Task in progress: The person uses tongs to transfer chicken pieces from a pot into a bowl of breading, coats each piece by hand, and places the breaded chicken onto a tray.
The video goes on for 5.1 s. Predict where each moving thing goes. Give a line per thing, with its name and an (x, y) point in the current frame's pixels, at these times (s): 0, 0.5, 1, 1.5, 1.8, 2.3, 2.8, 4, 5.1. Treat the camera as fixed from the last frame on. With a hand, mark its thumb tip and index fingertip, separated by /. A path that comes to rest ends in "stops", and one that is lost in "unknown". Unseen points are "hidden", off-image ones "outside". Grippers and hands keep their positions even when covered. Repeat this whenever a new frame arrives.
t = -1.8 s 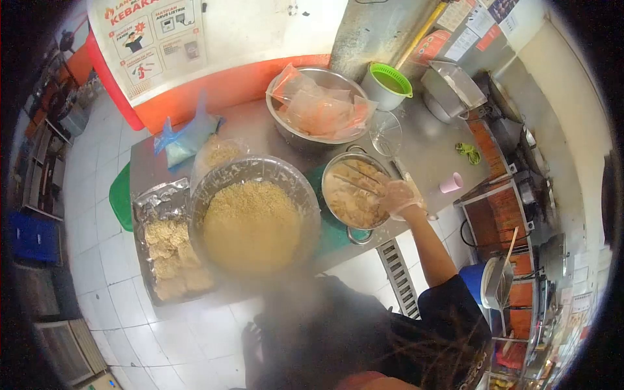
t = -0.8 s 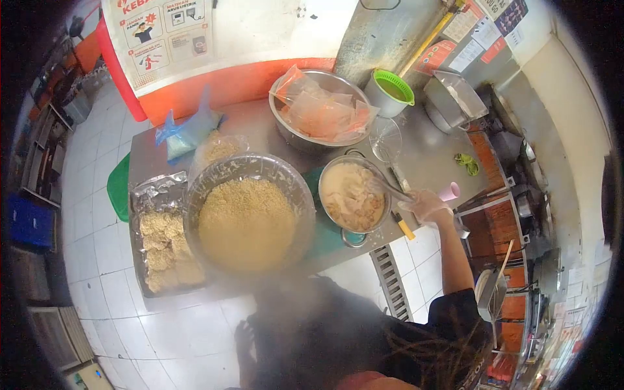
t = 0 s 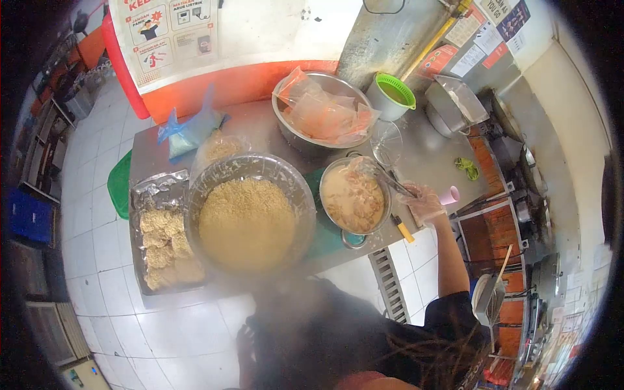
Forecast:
metal tongs: (393, 182) (365, 179) (361, 198) (381, 200) stops
chicken piece: (357, 173) (316, 163) (236, 232) (236, 232) (236, 232) (236, 232) (247, 217) (236, 216) (257, 202)
left hand: (242, 325)/(246, 322) (229, 319)/(239, 314) (225, 280)/(229, 279) (246, 283)/(246, 278) (247, 283)/(251, 282) (255, 284)/(256, 279) (253, 282)/(255, 277) (250, 280)/(254, 276) (248, 279)/(252, 275)
right hand: (401, 198)/(400, 187) (372, 202)/(367, 181) (356, 222)/(361, 201) (272, 235)/(270, 207) (264, 264)/(271, 245) (261, 267)/(268, 251) (233, 214)/(240, 192) (245, 246)/(255, 230) (244, 201)/(256, 183)

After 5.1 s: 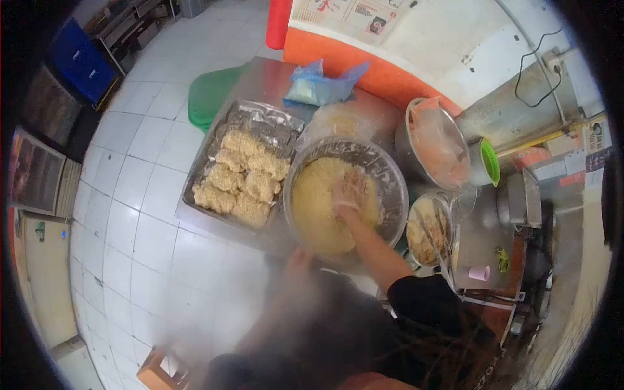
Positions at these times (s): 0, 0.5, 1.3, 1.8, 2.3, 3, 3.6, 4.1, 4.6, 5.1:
metal tongs: (438, 244) (438, 244) (438, 244) (438, 244) (438, 244) (438, 244) (434, 239) (435, 250) (444, 252) (452, 241)
chicken piece: (352, 187) (344, 192) (295, 131) (278, 147) stops
clear plastic bag of breading: (340, 126) (340, 126) (340, 126) (340, 126) (340, 126) (340, 126) (384, 140) (361, 134) stops
left hand: (308, 249)/(312, 248) (310, 252)/(314, 249) (246, 282)/(254, 276) (239, 304)/(246, 301) (234, 239)/(234, 238) (293, 137)/(286, 128) (417, 121)/(408, 118) (314, 247)/(337, 236) (247, 303)/(252, 297) (249, 284)/(248, 276)
right hand: (341, 179)/(357, 170) (340, 194)/(341, 191) (294, 127)/(299, 117) (273, 144)/(278, 134) (327, 155)/(324, 150) (380, 242)/(382, 228) (440, 249)/(447, 238) (449, 257)/(450, 252) (458, 262)/(461, 254) (465, 257)/(466, 249)

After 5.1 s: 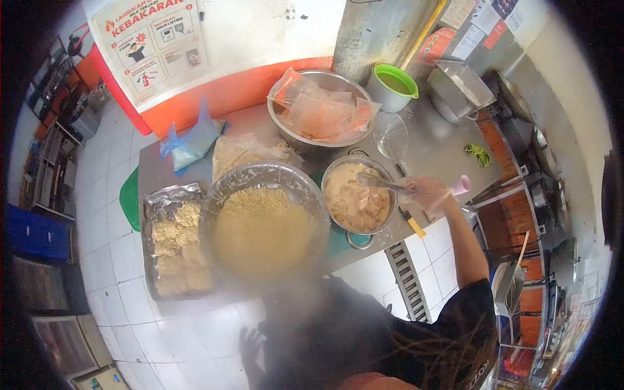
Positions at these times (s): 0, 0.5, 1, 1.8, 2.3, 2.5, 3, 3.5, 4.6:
metal tongs: (394, 186) (393, 216) (385, 197) (394, 184) (395, 178) (381, 212) (388, 193) (306, 213) (374, 202)
chicken piece: hidden hidden hidden hidden hidden hidden (360, 183) (262, 193) (245, 237)
left hand: (245, 333)/(243, 326) (248, 334)/(252, 328) (250, 331)/(251, 327) (248, 329)/(250, 325) (251, 329)/(256, 324) (250, 329)/(257, 326) (247, 325)/(250, 320) (228, 307)/(239, 305) (263, 288)/(265, 283)
right hand: (406, 198)/(404, 189) (405, 225)/(404, 213) (384, 207)/(391, 197) (403, 196)/(402, 194) (400, 191)/(400, 178) (389, 221)/(384, 211) (392, 206)/(392, 201) (316, 228)/(316, 206) (264, 265)/(271, 259)

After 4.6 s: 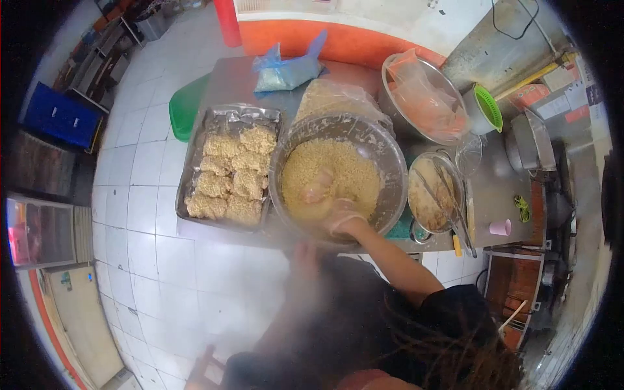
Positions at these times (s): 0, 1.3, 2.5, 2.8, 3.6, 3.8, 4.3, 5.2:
chicken piece: (317, 186) (317, 174) (328, 176) (328, 176) (337, 163) (341, 165) (345, 180) (263, 115)
left hand: (312, 244)/(314, 240) (304, 238)/(308, 233) (313, 244)/(316, 238) (313, 245)/(315, 238) (313, 243)/(315, 244) (316, 248)/(316, 248) (311, 243)/(316, 239) (253, 286)/(265, 280)
right hand: (325, 221)/(333, 219) (307, 181)/(306, 159) (301, 222)/(298, 210) (329, 203)/(340, 190) (320, 158)/(336, 138) (323, 164)/(337, 157) (336, 182)/(346, 177) (259, 117)/(262, 111)

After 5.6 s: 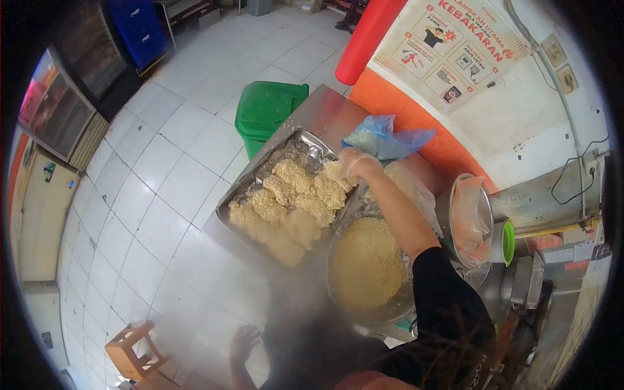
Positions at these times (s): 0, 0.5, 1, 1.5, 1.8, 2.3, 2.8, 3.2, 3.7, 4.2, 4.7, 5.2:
metal tongs: hidden hidden (450, 313) (445, 332) (461, 333) (452, 331) (460, 306) (471, 309) (471, 293) (452, 312) (449, 319) (449, 319)
chicken piece: hidden hidden hidden hidden hidden hidden hidden (448, 289) (431, 249) (360, 262) stops
left hand: (244, 330)/(250, 325) (245, 319)/(251, 321) (251, 303)/(257, 303) (256, 305)/(257, 305) (256, 307)/(260, 305) (259, 304)/(262, 305) (255, 303)/(260, 308) (263, 316)/(261, 310) (294, 304)/(299, 312) (316, 284)/(318, 286) (326, 297)/(326, 296) (336, 304)/(338, 304)
right hand: (344, 174)/(349, 166) (415, 230)/(422, 224) (441, 319)/(452, 310) (445, 342)/(447, 329) (461, 346)/(461, 335) (455, 342)/(455, 335) (458, 310)/(455, 308) (471, 318)/(470, 310) (460, 309)/(463, 292) (445, 321)/(456, 312) (365, 290)/(375, 270) (362, 280)/(365, 267)

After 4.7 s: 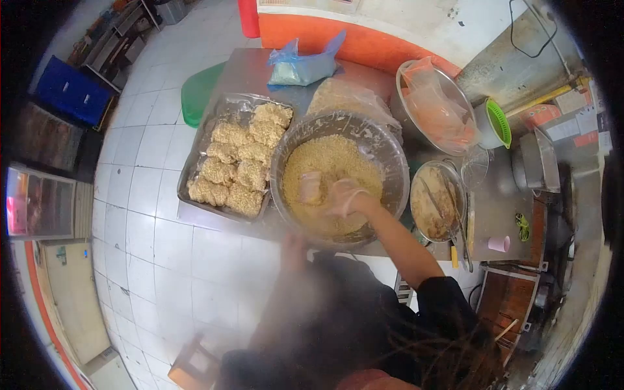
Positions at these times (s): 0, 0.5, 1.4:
chicken piece: (310, 187) (309, 186) (307, 172)
right hand: (329, 211)/(336, 188) (304, 198)/(314, 186) (318, 224)/(328, 211)

